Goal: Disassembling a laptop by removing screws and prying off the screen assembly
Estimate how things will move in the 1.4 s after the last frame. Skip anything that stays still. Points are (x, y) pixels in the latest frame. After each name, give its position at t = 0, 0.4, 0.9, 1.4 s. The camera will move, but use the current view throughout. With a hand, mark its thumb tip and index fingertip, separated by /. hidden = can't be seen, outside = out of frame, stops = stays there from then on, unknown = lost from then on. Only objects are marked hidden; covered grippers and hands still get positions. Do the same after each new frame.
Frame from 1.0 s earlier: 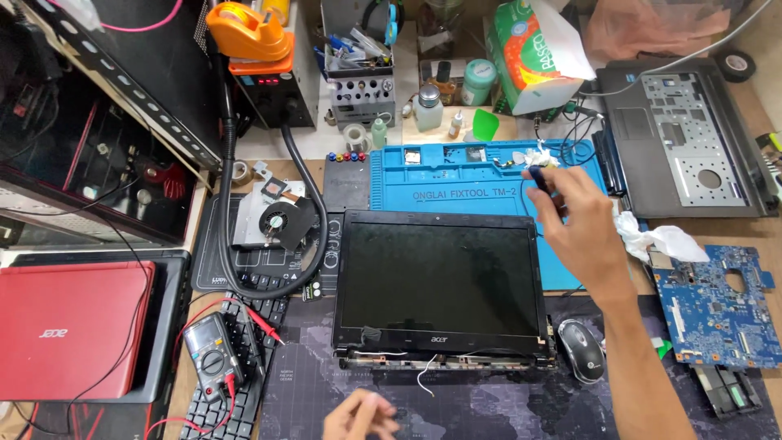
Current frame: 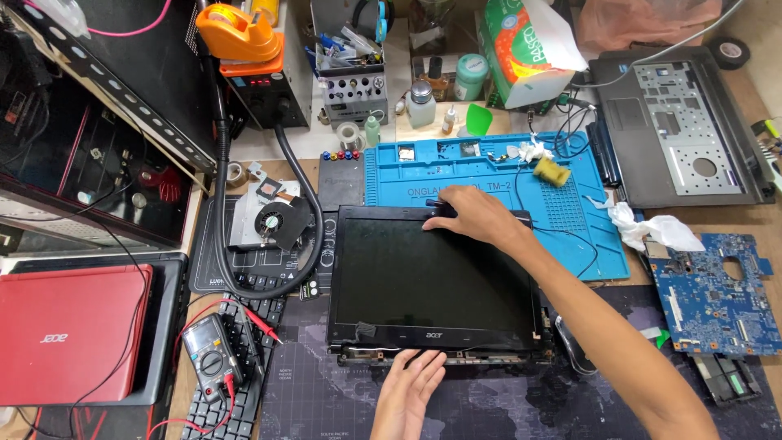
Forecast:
black Acer laptop screen assembly: (433, 279) (408, 294) (361, 329) (387, 327)
dark blue screwdriver: (440, 205) (463, 220) (540, 255) (541, 258)
left hand: (418, 359)/(422, 350) (358, 346)/(356, 322) (280, 359)/(289, 342) (306, 349)/(306, 359)
right hand: (423, 227)/(449, 214) (434, 240)/(483, 238) (525, 264)/(540, 268) (516, 263)/(525, 263)

